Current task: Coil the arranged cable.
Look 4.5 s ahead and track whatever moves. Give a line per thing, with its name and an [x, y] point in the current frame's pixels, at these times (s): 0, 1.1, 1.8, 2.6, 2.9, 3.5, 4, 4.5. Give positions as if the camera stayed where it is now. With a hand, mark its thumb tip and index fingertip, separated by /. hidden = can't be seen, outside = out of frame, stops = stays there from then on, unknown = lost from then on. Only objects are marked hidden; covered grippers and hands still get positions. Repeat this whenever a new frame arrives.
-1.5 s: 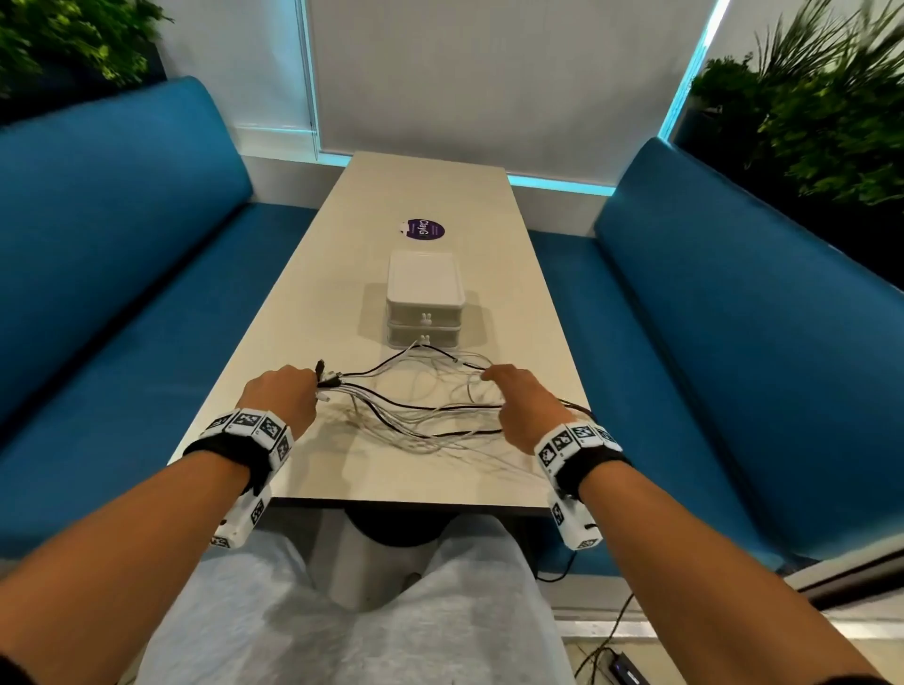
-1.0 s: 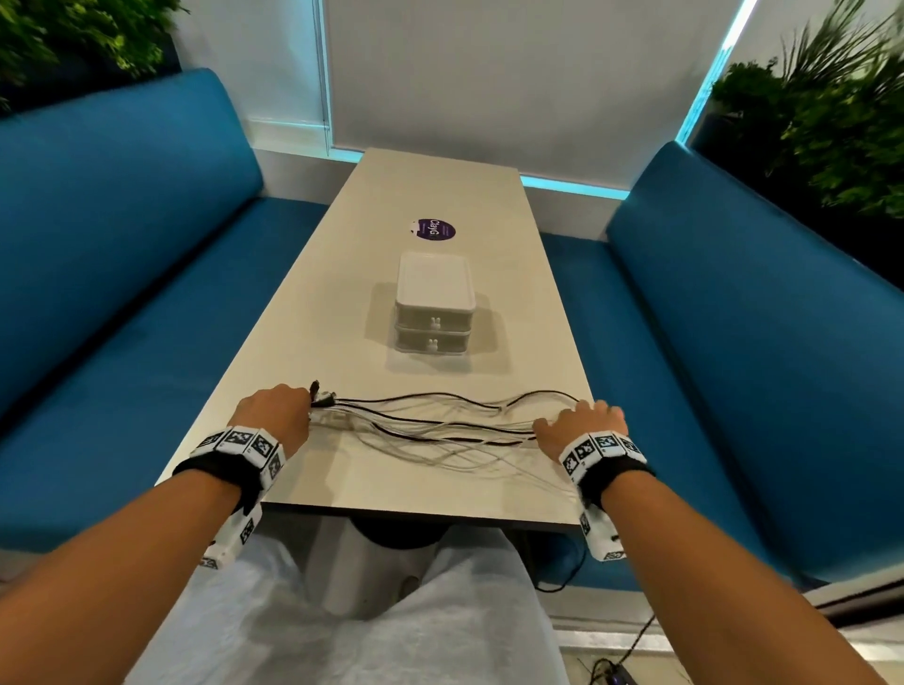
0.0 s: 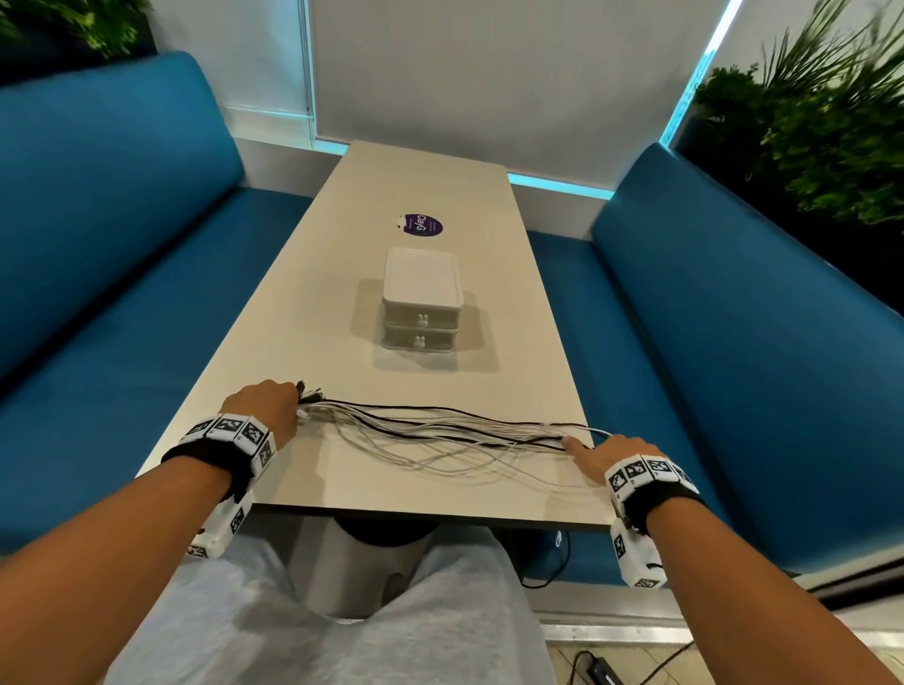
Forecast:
bundle of black and white cables: [441, 428] [462, 434] [420, 428] [428, 394] [446, 427] [451, 441] [439, 457] [405, 432]
left hand: [288, 410]/[283, 406] [298, 406]/[293, 403] [404, 357]/[402, 359] [346, 297]/[332, 299] [297, 333]/[281, 340] [255, 317]/[239, 329] [311, 299]/[293, 302] [369, 297]/[356, 299]
right hand: [563, 438]/[608, 454] [646, 488]/[654, 498] [432, 395]/[442, 378] [492, 428]/[511, 442] [586, 453]/[601, 464] [653, 460]/[664, 489] [616, 497]/[628, 439] [418, 454]/[452, 349]

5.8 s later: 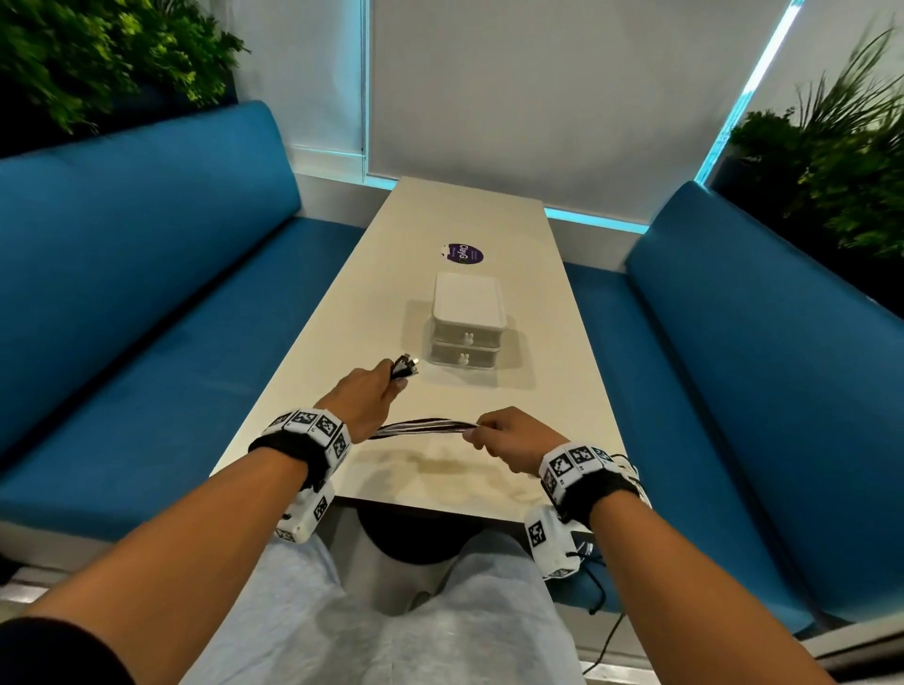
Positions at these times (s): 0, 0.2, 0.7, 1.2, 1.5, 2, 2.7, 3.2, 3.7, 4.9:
bundle of black and white cables: [432, 425] [440, 421] [459, 409] [452, 401] [445, 383] [441, 379] [450, 378] [438, 350] [433, 349] [450, 411]
left hand: [401, 376]/[387, 388] [420, 391]/[406, 403] [448, 429]/[433, 426] [433, 405]/[421, 409] [412, 374]/[398, 382] [432, 384]/[417, 413] [465, 388]/[454, 406] [465, 348]/[458, 363] [448, 344]/[435, 378] [468, 421]/[436, 439]
right hand: [465, 430]/[481, 450] [473, 419]/[490, 442] [472, 402]/[487, 427] [469, 414]/[476, 435] [477, 432]/[486, 433] [465, 423]/[471, 427] [444, 425]/[449, 430] [464, 438]/[465, 449] [428, 451]/[445, 459] [463, 431]/[478, 441]

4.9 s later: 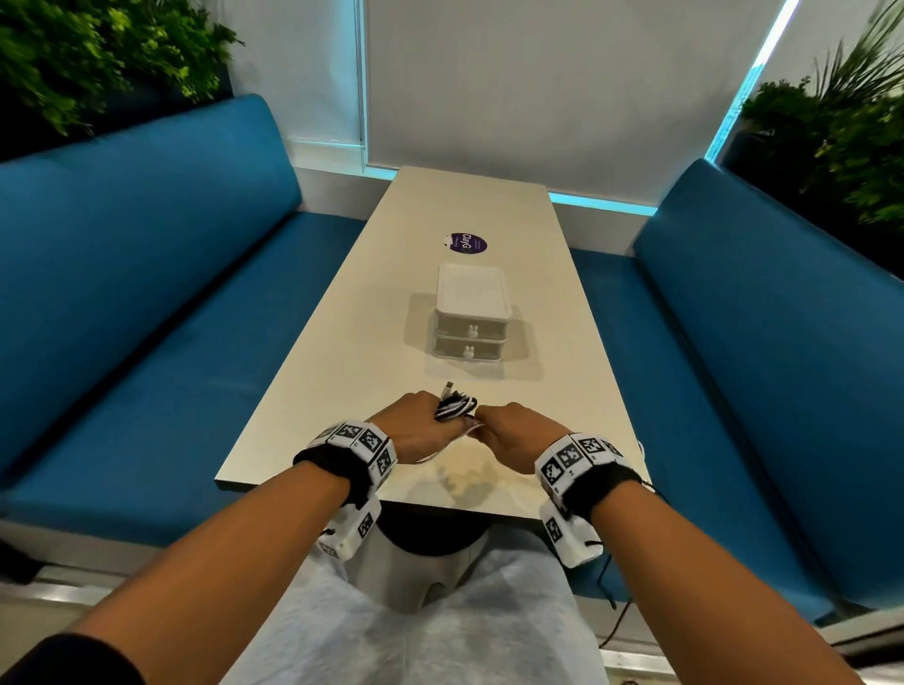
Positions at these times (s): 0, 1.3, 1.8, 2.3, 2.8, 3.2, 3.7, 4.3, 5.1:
bundle of black and white cables: [455, 407] [469, 438] [440, 380] [446, 383] [453, 391] [439, 381] [438, 367] [438, 360] [453, 353]
left hand: [473, 417]/[441, 436] [446, 440]/[440, 431] [422, 385]/[414, 387] [443, 399]/[429, 411] [504, 392]/[462, 407] [463, 369]/[461, 393] [458, 367]/[464, 377] [465, 355]/[452, 378] [461, 357]/[451, 375]
right hand: [469, 427]/[484, 436] [460, 462]/[465, 433] [491, 426]/[497, 425] [494, 427]/[493, 419] [471, 432]/[460, 418] [453, 431]/[444, 407] [455, 446]/[453, 450] [434, 440]/[439, 438] [445, 446]/[463, 449]

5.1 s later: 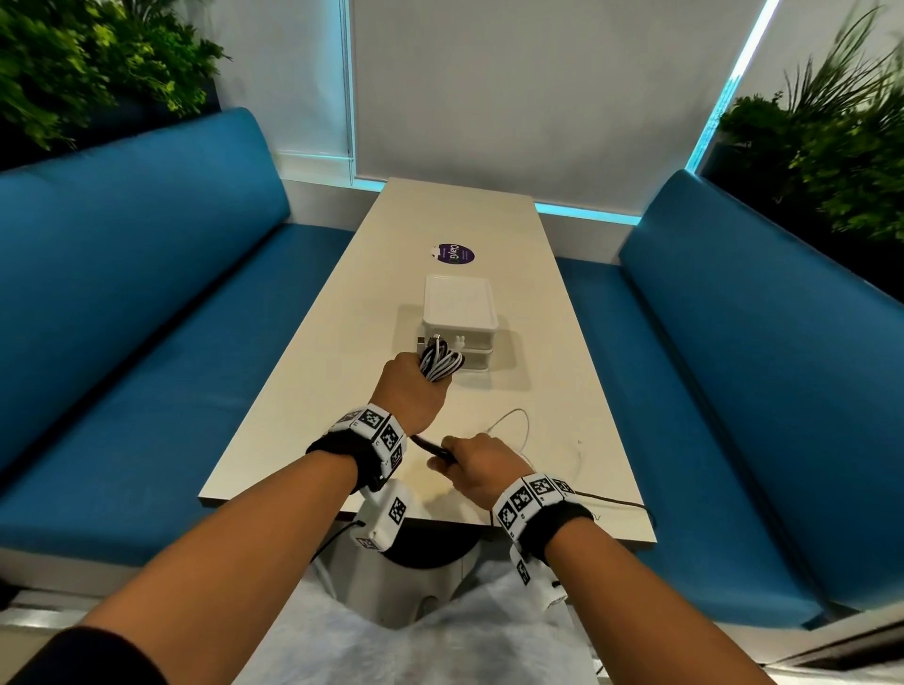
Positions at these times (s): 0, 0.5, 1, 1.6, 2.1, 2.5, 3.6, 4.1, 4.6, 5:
bundle of black and white cables: [439, 364] [448, 415] [457, 418] [445, 385] [437, 396] [439, 413] [441, 379] [445, 410] [446, 412] [443, 395]
left hand: [447, 368]/[437, 387] [470, 468]/[445, 433] [437, 431]/[443, 419] [415, 395]/[424, 388] [412, 412]/[408, 410] [428, 417]/[415, 418] [440, 388]/[427, 394] [471, 431]/[440, 431] [466, 434]/[448, 433] [462, 414]/[454, 418]
right hand: [432, 458]/[450, 460] [450, 466]/[458, 465] [445, 440]/[453, 443] [479, 450]/[487, 454] [494, 476]/[511, 467] [446, 483]/[478, 397] [470, 422]/[477, 411] [475, 461]/[487, 468] [440, 473]/[443, 474] [436, 460]/[448, 452]

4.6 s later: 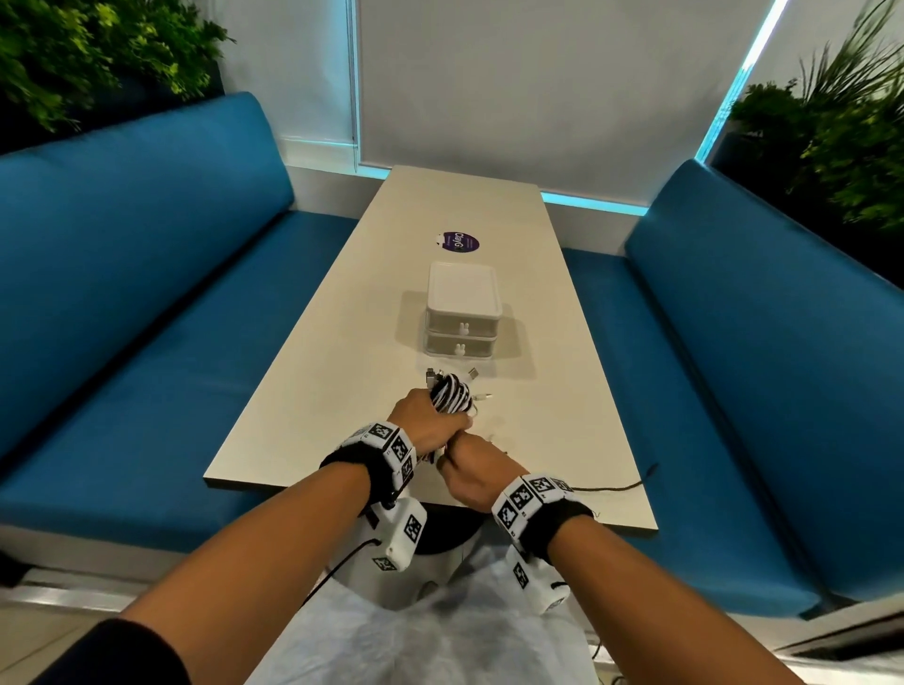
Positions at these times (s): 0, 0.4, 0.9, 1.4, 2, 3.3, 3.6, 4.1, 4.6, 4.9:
bundle of black and white cables: [449, 397] [446, 380] [440, 379] [461, 393] [463, 427] [437, 406] [446, 407] [451, 393] [443, 359] [450, 366]
left hand: [469, 419]/[452, 418] [466, 400]/[457, 403] [461, 387]/[456, 408] [478, 427]/[458, 420] [444, 454]/[456, 429] [420, 424]/[417, 415] [447, 438]/[447, 435] [448, 419]/[449, 392] [453, 381]/[455, 377] [460, 386]/[455, 393]
right hand: [443, 457]/[446, 458] [439, 444]/[451, 437] [448, 455]/[458, 468] [444, 465]/[462, 467] [462, 467]/[463, 460] [481, 435]/[478, 440] [472, 418]/[465, 430] [464, 449]/[456, 446] [443, 460]/[442, 457] [416, 453]/[418, 443]

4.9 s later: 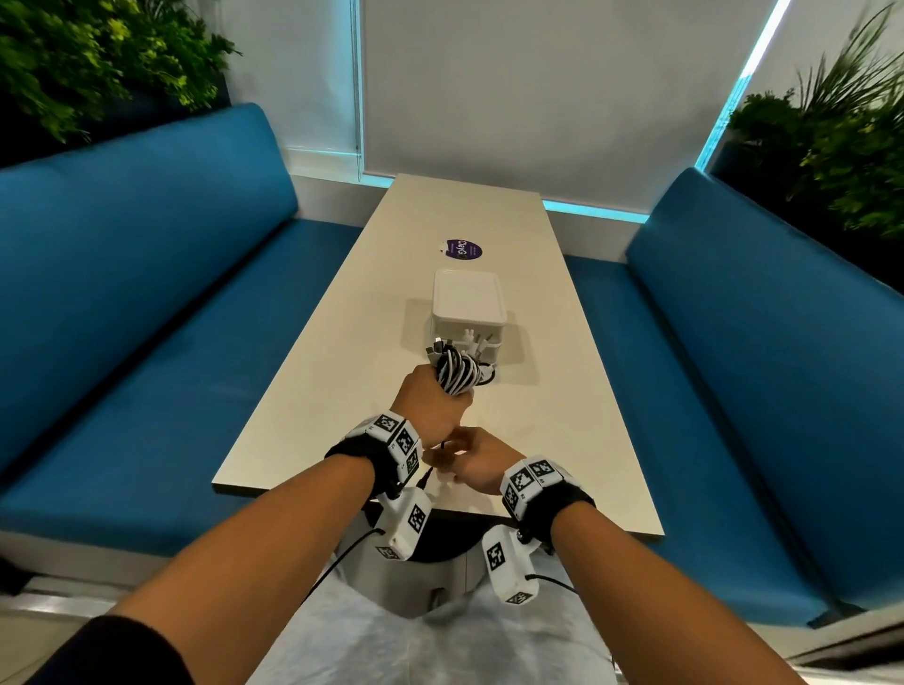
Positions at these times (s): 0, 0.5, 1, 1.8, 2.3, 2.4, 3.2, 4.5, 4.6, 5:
bundle of black and white cables: [456, 371] [459, 421] [459, 445] [486, 471] [464, 427] [462, 424] [462, 420] [460, 316] [455, 321] [457, 342]
left hand: [467, 392]/[461, 399] [461, 445]/[455, 434] [441, 472]/[451, 460] [472, 454]/[468, 435] [446, 438]/[440, 432] [443, 446]/[441, 437] [438, 421]/[447, 403] [421, 362]/[419, 358] [423, 376]/[425, 374] [463, 392]/[441, 405]
right hand: [423, 458]/[424, 449] [455, 464]/[452, 475] [466, 476]/[462, 483] [443, 485]/[461, 450] [463, 457]/[468, 436] [466, 444]/[469, 428] [451, 462]/[459, 429] [477, 327]/[471, 322] [474, 332]/[464, 328] [477, 352]/[477, 353]

